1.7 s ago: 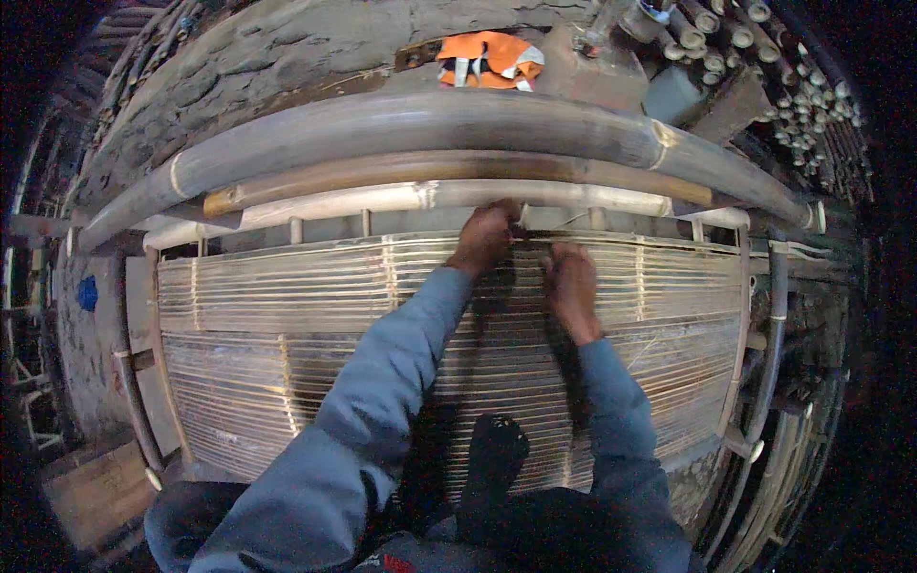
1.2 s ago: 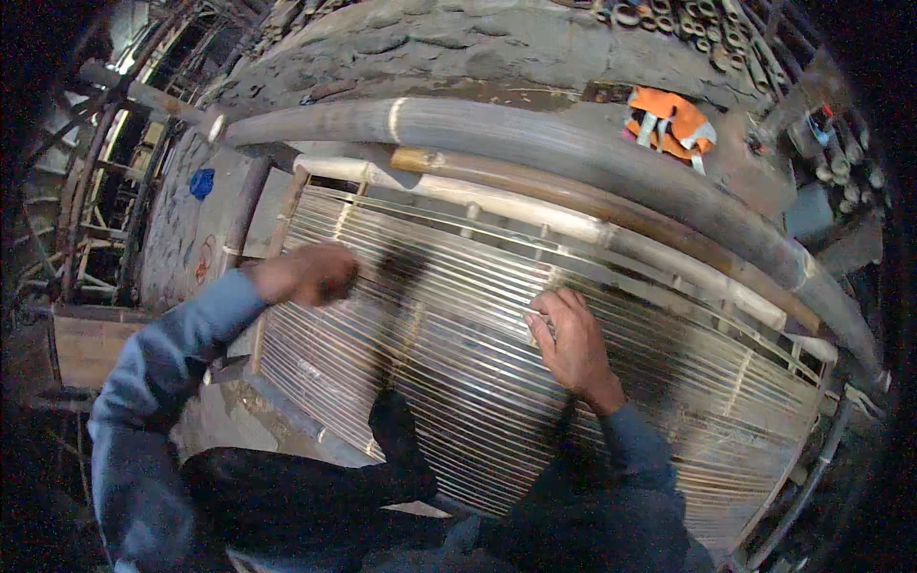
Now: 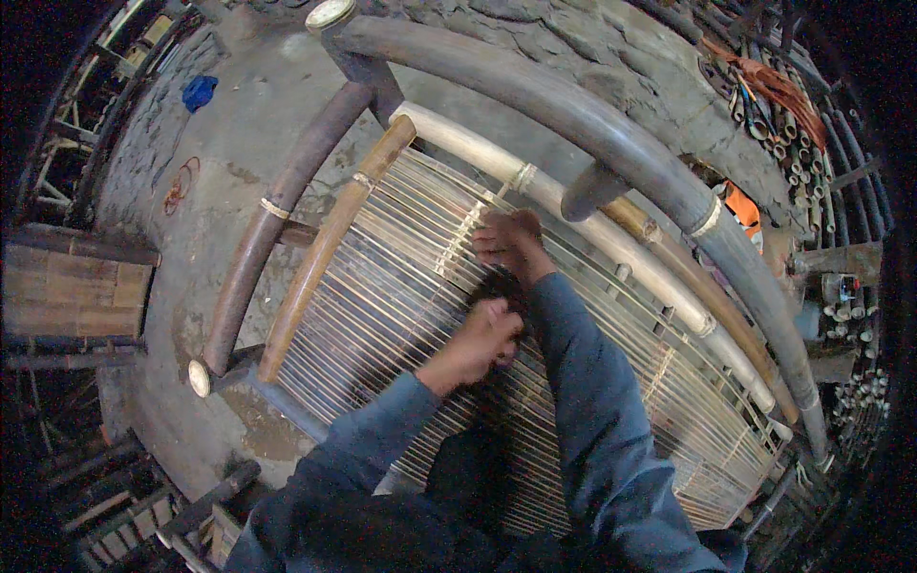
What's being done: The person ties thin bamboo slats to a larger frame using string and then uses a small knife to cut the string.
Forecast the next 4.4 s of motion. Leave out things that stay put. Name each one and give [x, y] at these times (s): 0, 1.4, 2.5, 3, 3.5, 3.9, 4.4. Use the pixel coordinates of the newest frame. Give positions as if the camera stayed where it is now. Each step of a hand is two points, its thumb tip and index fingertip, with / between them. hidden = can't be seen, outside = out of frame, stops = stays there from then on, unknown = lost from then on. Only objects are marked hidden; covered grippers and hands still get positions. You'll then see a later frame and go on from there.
left hand: [519, 320]/[520, 322] [482, 196]/[483, 206] [482, 197]/[478, 196] [485, 196]/[483, 194] [485, 196]/[477, 200] [482, 175]/[488, 175] [485, 171]/[494, 166]
right hand: [488, 216]/[479, 226] [546, 319]/[543, 318] [566, 233]/[560, 223] [517, 200]/[521, 206] [504, 202]/[511, 202] [524, 185]/[524, 173] [496, 229]/[506, 217]

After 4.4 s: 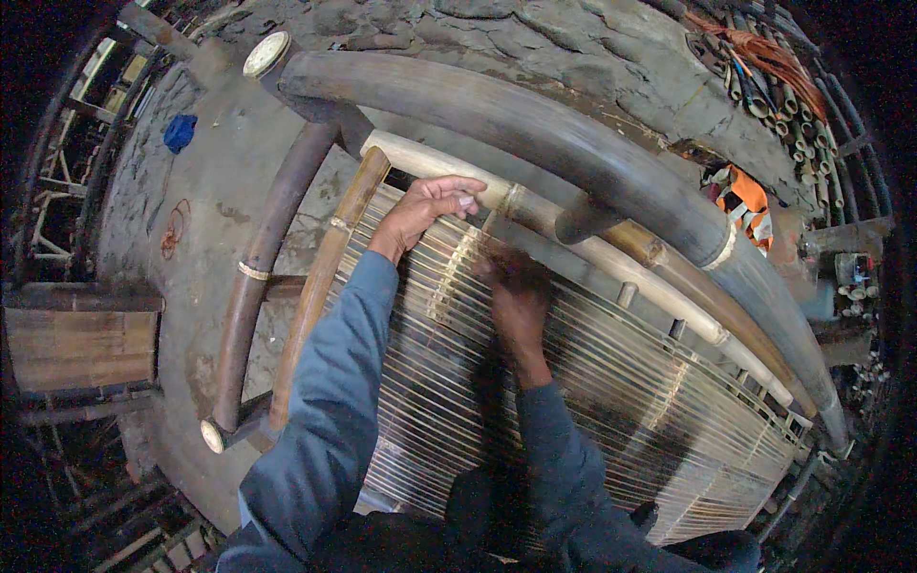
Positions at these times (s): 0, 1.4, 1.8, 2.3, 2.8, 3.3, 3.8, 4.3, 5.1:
thin reddish string: hidden [668, 368] [677, 373] [725, 436] [687, 325] [668, 328] [678, 348] [702, 366] [771, 554]
left hand: [467, 200]/[478, 191] [372, 317]/[366, 298] [655, 350]/[663, 338] [657, 339]/[655, 322] [647, 326]/[644, 318] [651, 322]/[643, 315] [671, 325]/[671, 323] [677, 340]/[670, 339] [671, 333]/[666, 327]
right hand: [486, 263]/[496, 248] [662, 379]/[674, 375] [678, 379]/[673, 380] [761, 480]/[756, 472] [699, 345]/[701, 339] [674, 332]/[677, 323] [702, 350]/[697, 329] [723, 396]/[719, 395] unknown

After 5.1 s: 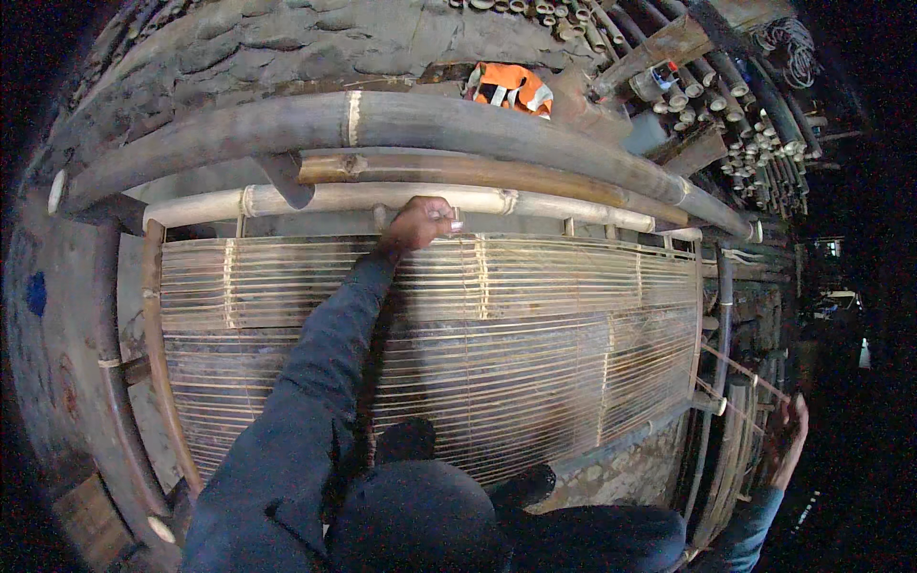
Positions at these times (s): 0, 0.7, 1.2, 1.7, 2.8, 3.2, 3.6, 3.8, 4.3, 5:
thin reddish string: [724, 358] [606, 422] [630, 443] [496, 310] hidden hidden hidden hidden hidden hidden
thin reddish string: hidden hidden hidden hidden [619, 280] [601, 279] [570, 308] [589, 284] [593, 239] [555, 231]
left hand: [457, 226]/[451, 225] [445, 237]/[439, 224] [438, 233]/[434, 221] [506, 300]/[488, 304] [66, 438]/[73, 437] [131, 502]/[112, 502] [547, 310]/[535, 307] [580, 267]/[578, 277] [575, 225]/[571, 226] [540, 234]/[538, 228]
right hand: [801, 405]/[792, 412] outside outside outside [601, 277]/[609, 275] [596, 280]/[598, 278] [574, 313]/[573, 315] [604, 298]/[604, 290] [623, 240]/[617, 244] [581, 239]/[584, 237]

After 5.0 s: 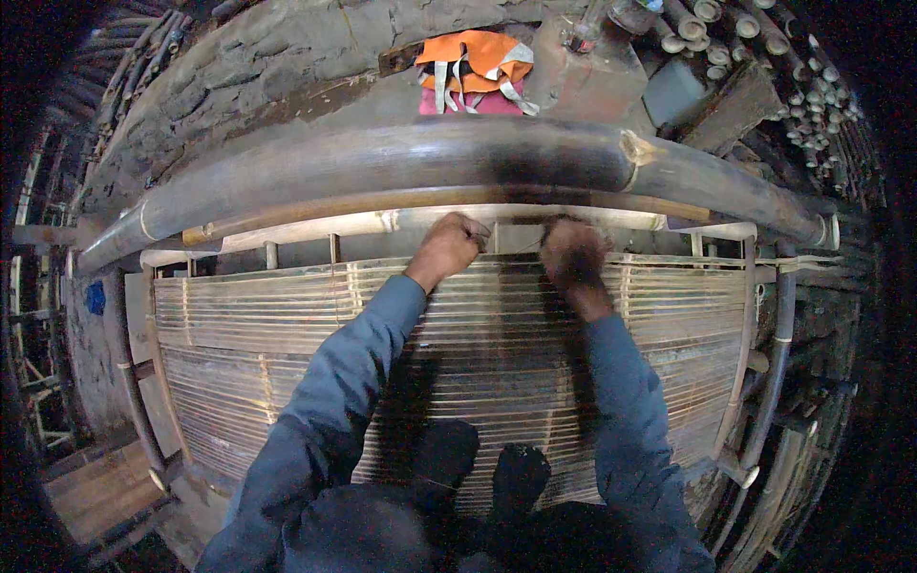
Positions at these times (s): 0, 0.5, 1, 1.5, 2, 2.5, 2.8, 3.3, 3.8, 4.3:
thin reddish string: [509, 236] [496, 244] [482, 236] [514, 269] [524, 263] [514, 257] [484, 258] stops
left hand: [478, 244]/[484, 234] [481, 250]/[476, 250] [474, 234]/[478, 228] [476, 251]/[475, 232] [479, 262]/[468, 236] [482, 265]/[471, 255] [482, 269]/[473, 261] [481, 270]/[477, 258] [475, 261]/[480, 255] [477, 261]/[476, 260]
right hand: [551, 244]/[559, 240] [503, 234]/[508, 227] [494, 246]/[495, 211] [572, 294]/[569, 280] [591, 278]/[592, 263] [553, 266]/[553, 257] [494, 245]/[510, 247] [501, 266]/[503, 253] [497, 240]/[510, 235] [501, 251]/[507, 246]

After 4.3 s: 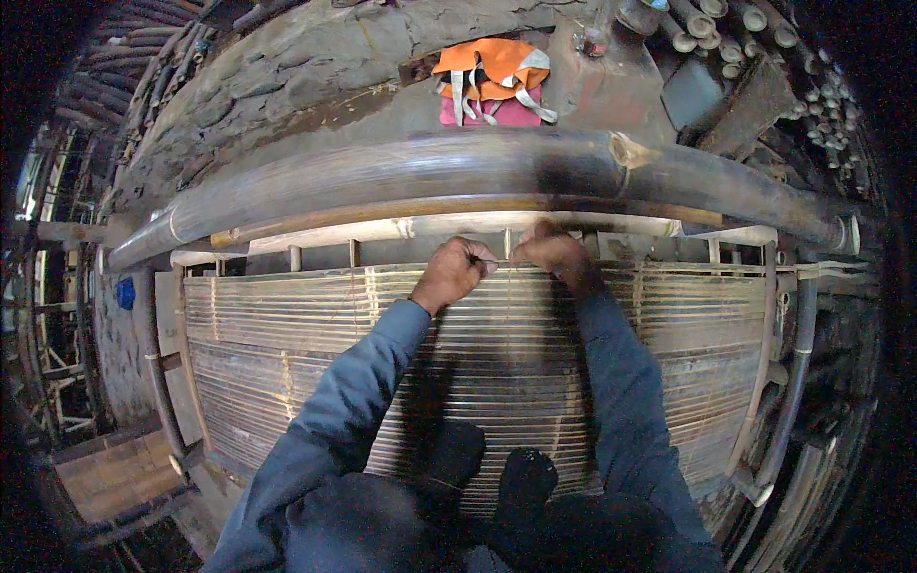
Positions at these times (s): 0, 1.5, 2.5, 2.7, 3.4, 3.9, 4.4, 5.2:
thin reddish string: [506, 264] [507, 271] [530, 275] [573, 315] hidden hidden hidden hidden
left hand: [492, 267]/[491, 266] [493, 261]/[489, 262] [494, 246]/[497, 242] [521, 270]/[524, 258] [490, 369]/[501, 357] [578, 351]/[597, 327] [736, 318]/[744, 296] [695, 263]/[688, 263]
right hand: [515, 257]/[523, 252] [532, 274]/[531, 280] [566, 311]/[562, 307] [603, 316]/[595, 317] [706, 341]/[706, 334] [712, 293]/[716, 289] [739, 327]/[735, 326] [782, 332]/[777, 327]

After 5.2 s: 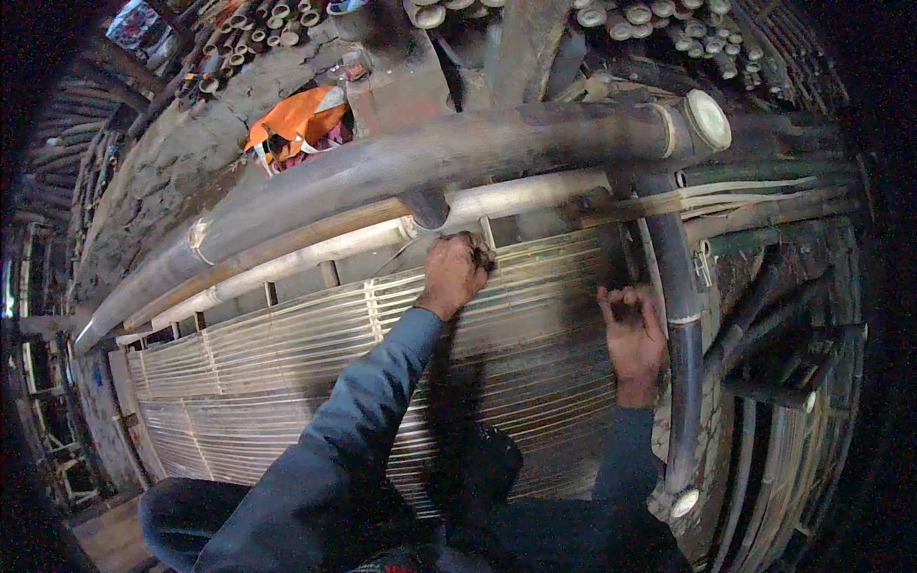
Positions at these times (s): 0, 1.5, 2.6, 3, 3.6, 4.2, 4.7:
thin bamboo slat: [695, 202] [695, 202] [695, 202] [702, 203] [629, 258] [380, 325] [274, 342]
left hand: [484, 251]/[478, 253] [480, 235]/[484, 223] [581, 454]/[589, 448] [368, 404]/[377, 385] [444, 343]/[450, 311] [197, 342]/[202, 333] [222, 335]/[244, 334]
right hand: [632, 302]/[621, 297] [532, 264]/[539, 237] [647, 343]/[639, 334] [638, 209]/[624, 221] [515, 300]/[505, 309] [693, 258]/[675, 245] [520, 299]/[490, 284]

